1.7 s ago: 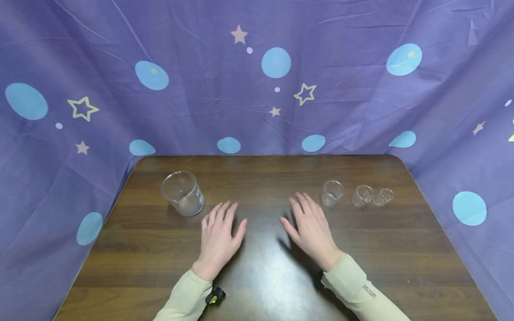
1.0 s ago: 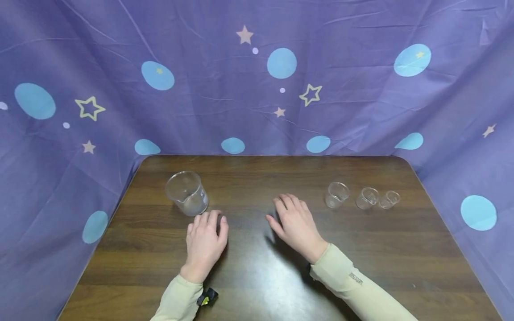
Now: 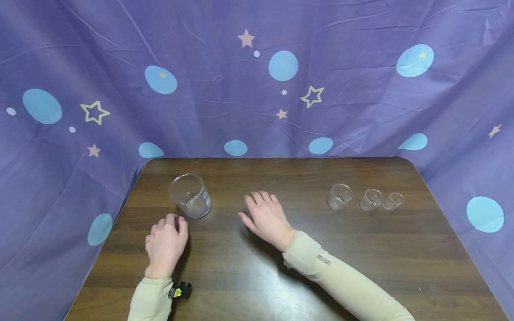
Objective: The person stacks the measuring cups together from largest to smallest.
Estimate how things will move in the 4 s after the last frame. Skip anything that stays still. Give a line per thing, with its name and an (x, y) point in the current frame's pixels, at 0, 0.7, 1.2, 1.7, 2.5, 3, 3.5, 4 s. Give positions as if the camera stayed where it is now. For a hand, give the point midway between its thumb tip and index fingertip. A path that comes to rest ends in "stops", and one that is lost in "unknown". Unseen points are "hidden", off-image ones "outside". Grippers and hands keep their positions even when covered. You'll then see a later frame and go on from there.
large clear measuring cup: (190, 196) (190, 196) (190, 196) (192, 194) (196, 195) (207, 197) (220, 200) (236, 204)
left hand: (173, 220) (164, 200) (165, 193) (168, 191) (173, 192) (183, 194) (196, 196) (212, 200)
right hand: (237, 205) (209, 197) (199, 192) (196, 192) (201, 194) (210, 194) (223, 196) (240, 199)

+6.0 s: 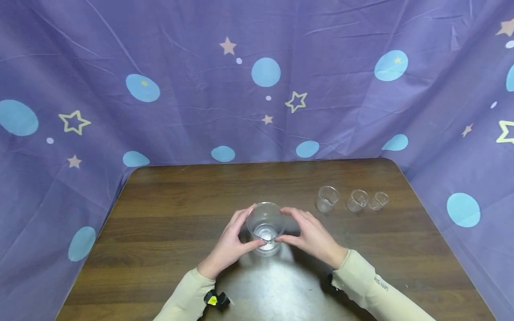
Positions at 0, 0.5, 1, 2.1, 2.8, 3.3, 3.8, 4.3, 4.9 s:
left hand: (254, 223) (259, 224) (263, 229) stops
right hand: (273, 225) (276, 226) (277, 230) (280, 232) (296, 226) (308, 213) (316, 203) (323, 195) (323, 196)

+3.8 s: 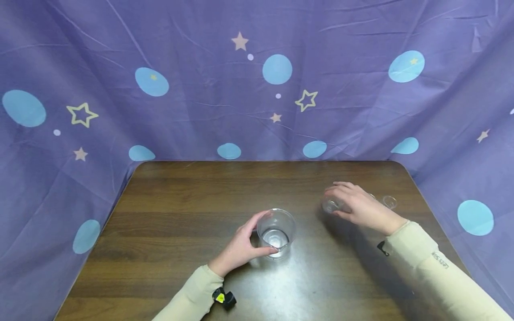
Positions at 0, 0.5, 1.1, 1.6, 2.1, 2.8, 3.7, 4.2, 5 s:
medium clear measuring cup: (333, 201) (333, 201) (334, 201) (334, 203) (333, 209) (325, 212) (311, 210) (300, 210) (281, 219)
right hand: (324, 205) (330, 197) (331, 198) (330, 201) (330, 207) (321, 209) (307, 207) (295, 208) (276, 217)

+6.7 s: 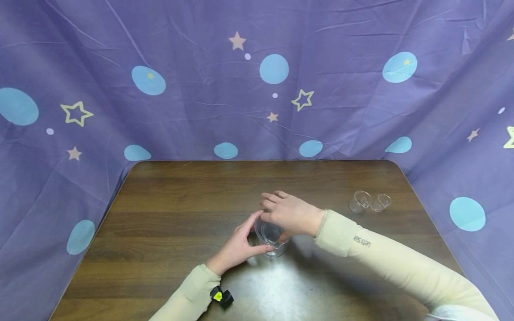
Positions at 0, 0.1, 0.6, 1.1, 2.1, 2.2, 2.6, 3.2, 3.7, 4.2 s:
right hand: (267, 231) (266, 231) (265, 232) (266, 231) (280, 219) (283, 218) (296, 212) (316, 207) (331, 207) (344, 205)

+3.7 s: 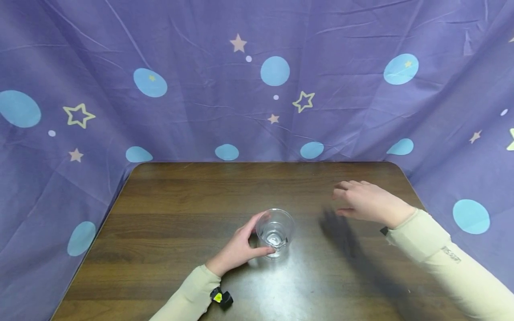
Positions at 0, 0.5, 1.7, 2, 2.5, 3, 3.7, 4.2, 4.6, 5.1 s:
small clear measuring cup: (362, 203) (362, 203) (362, 203) (362, 203) (361, 202) (361, 203) (361, 205) (354, 209) (351, 211) (348, 213)
right hand: (332, 209) (345, 207) (358, 203) (359, 203) (359, 202) (359, 203) (359, 205) (354, 209) (352, 212) (348, 212)

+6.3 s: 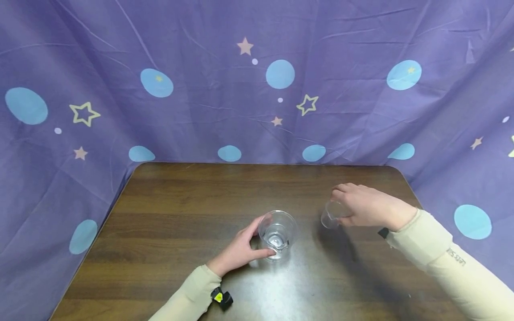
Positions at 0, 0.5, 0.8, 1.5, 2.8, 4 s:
small clear measuring cup: (333, 214) (323, 211) (318, 212) (306, 213) (280, 228) (277, 233)
right hand: (329, 213) (320, 209) (316, 208) (303, 210) (278, 225) (272, 232)

